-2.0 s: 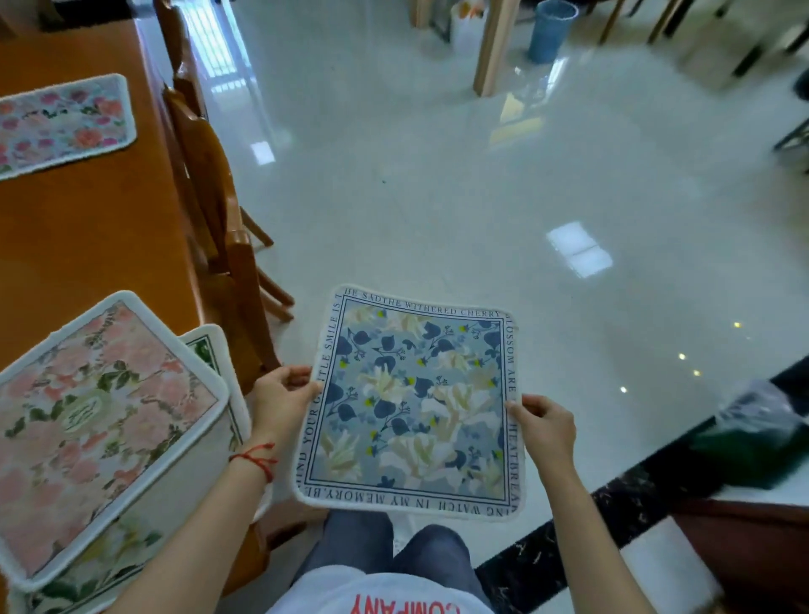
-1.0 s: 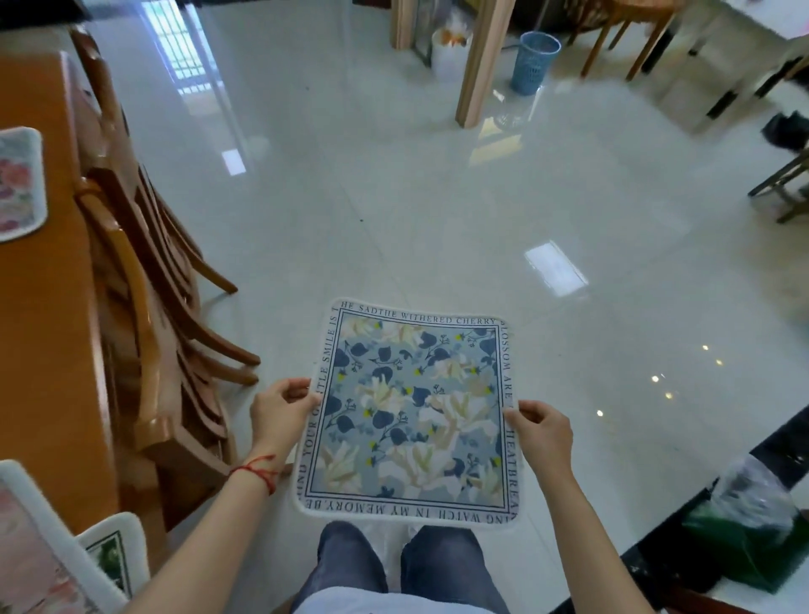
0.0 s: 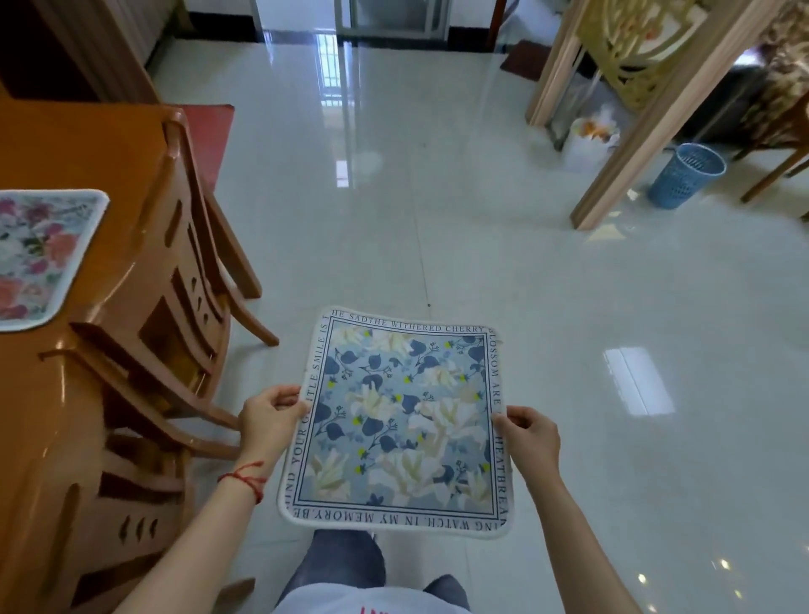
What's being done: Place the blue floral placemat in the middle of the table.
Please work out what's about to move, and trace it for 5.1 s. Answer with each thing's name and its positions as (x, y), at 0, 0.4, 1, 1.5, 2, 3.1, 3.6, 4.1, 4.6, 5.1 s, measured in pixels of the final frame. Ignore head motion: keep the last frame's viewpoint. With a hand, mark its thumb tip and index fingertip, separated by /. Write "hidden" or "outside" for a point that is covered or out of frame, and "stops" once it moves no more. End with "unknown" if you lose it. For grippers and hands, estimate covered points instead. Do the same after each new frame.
blue floral placemat with lettered border: (401, 417) (382, 293) (386, 175) (354, 115) (308, 61) outside outside outside outside outside
left hand: (308, 403)/(306, 390) (300, 287)/(297, 277) (320, 176)/(314, 173) (299, 117)/(294, 112) (256, 64)/(250, 62) (145, 1)/(137, 0) outside outside outside outside
right hand: (493, 414)/(495, 412) (461, 288)/(463, 287) (445, 166)/(446, 163) (406, 109)/(408, 109) (354, 52)/(355, 51) outside outside outside outside outside

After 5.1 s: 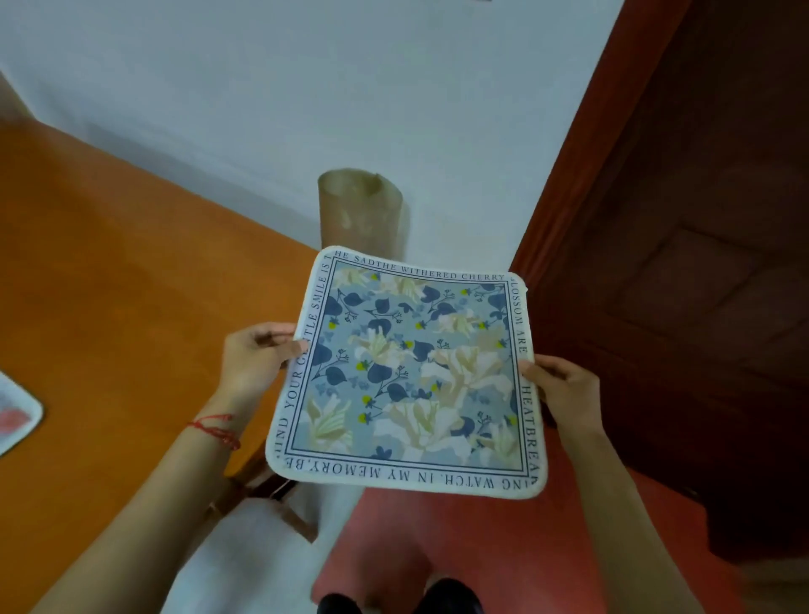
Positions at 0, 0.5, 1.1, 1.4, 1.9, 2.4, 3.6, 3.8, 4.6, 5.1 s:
blue floral placemat with lettered border: (415, 367) (347, 322) (249, 331) (238, 340) (233, 361) (233, 374) (244, 371) stops
left hand: (303, 344)/(301, 332) (252, 320)/(245, 316) (139, 354)/(127, 354) (130, 366)/(118, 366) (143, 384)/(135, 381) (149, 401)/(141, 401) (161, 397)/(151, 404) stops
right hand: (519, 363)/(520, 356) (431, 268)/(431, 262) (308, 250)/(306, 246) (283, 258)/(281, 255) (267, 281)/(267, 279) (266, 295)/(267, 294) (276, 296)/(276, 293) stops

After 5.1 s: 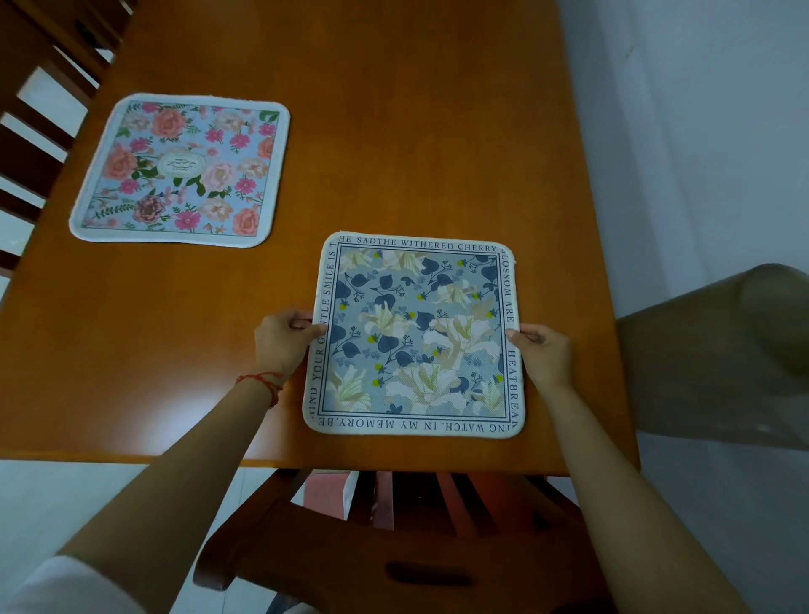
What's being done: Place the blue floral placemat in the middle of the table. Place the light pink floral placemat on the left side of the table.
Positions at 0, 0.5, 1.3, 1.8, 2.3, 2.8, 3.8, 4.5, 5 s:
blue floral placemat with lettered border: (416, 332) (417, 330) (429, 313) (429, 313) (429, 313) (429, 313) hidden hidden hidden
left hand: (324, 324)/(314, 319) (321, 332)/(317, 319) (244, 415)/(232, 390) (148, 523)/(116, 502) outside outside outside outside outside
right hand: (509, 333)/(514, 326) (502, 344)/(512, 331) (377, 381)/(382, 349) (289, 429)/(288, 386) (71, 508)/(73, 454) outside outside outside outside

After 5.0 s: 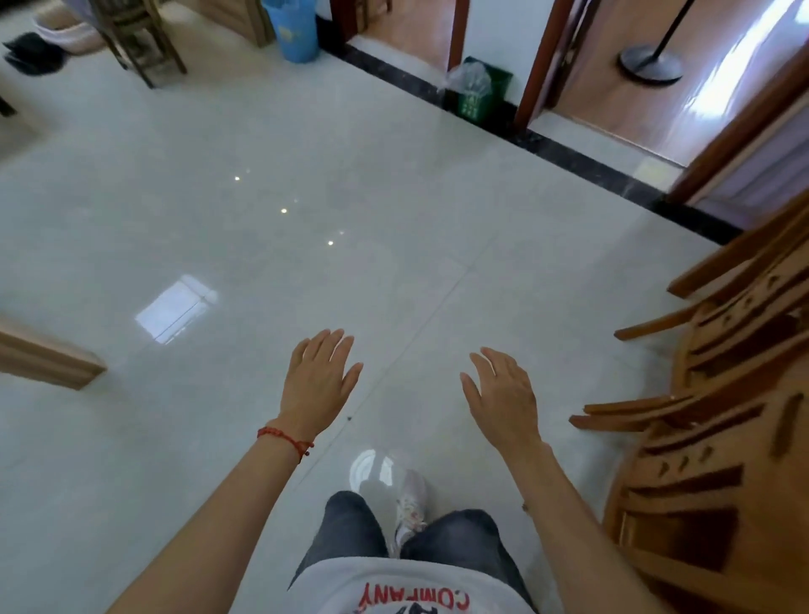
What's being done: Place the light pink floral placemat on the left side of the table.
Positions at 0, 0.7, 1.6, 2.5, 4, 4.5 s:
left hand: (360, 352)/(344, 353) (478, 188)/(460, 200) (612, 89)/(585, 110) (706, 41)/(678, 62) outside outside
right hand: (467, 363)/(473, 363) (565, 245)/(572, 252) (678, 126)/(677, 145) (765, 57)/(747, 92) outside outside

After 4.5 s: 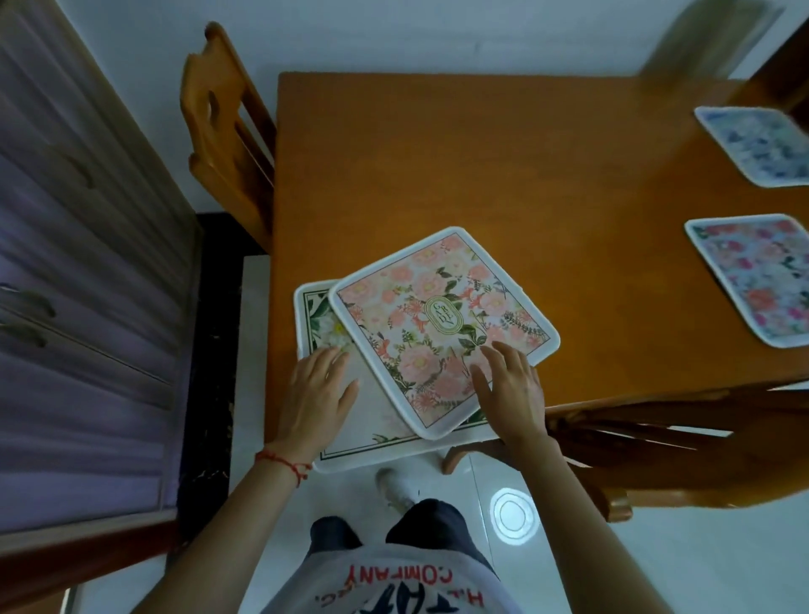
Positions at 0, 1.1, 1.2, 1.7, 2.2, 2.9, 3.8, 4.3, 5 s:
light pink floral placemat: (444, 319) (443, 317) (442, 317) (442, 320) (441, 326) (410, 321) (197, 374) (149, 324) (120, 186)
left hand: (355, 377)/(342, 365) (383, 346)/(364, 336) (381, 346)/(360, 337) (378, 354)/(375, 337) (373, 359)/(370, 340) (330, 345)/(323, 329) (61, 397)/(62, 376) (1, 344)/outside outside
right hand: (473, 369)/(485, 351) (499, 280)/(502, 270) (498, 281)/(502, 269) (497, 283)/(500, 273) (503, 289)/(506, 285) (481, 290)/(486, 287) (293, 342)/(296, 342) (248, 287)/(254, 287) (220, 171)/(225, 169)

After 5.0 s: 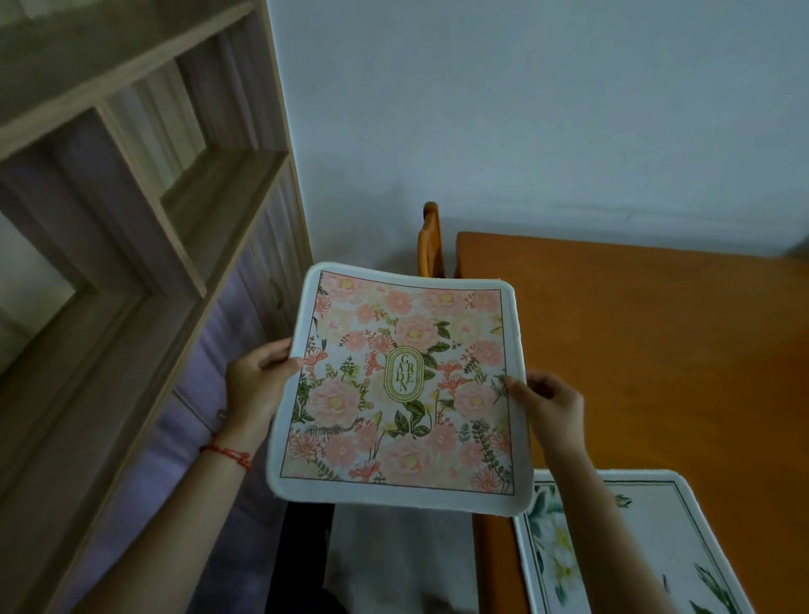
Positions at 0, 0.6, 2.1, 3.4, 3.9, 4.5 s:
light pink floral placemat: (404, 376) (406, 296) (517, 261) (525, 306) (531, 312) (536, 315)
left hand: (300, 360)/(298, 339) (324, 270)/(327, 254) (484, 217)/(491, 210) (517, 265)/(523, 266) (524, 270)/(529, 269) (529, 273)/(534, 271)
right hand: (506, 379)/(511, 378) (494, 309)/(498, 311) (565, 306)/(569, 306) (544, 351)/(545, 354) (548, 360)/(550, 368) (555, 364)/(556, 376)

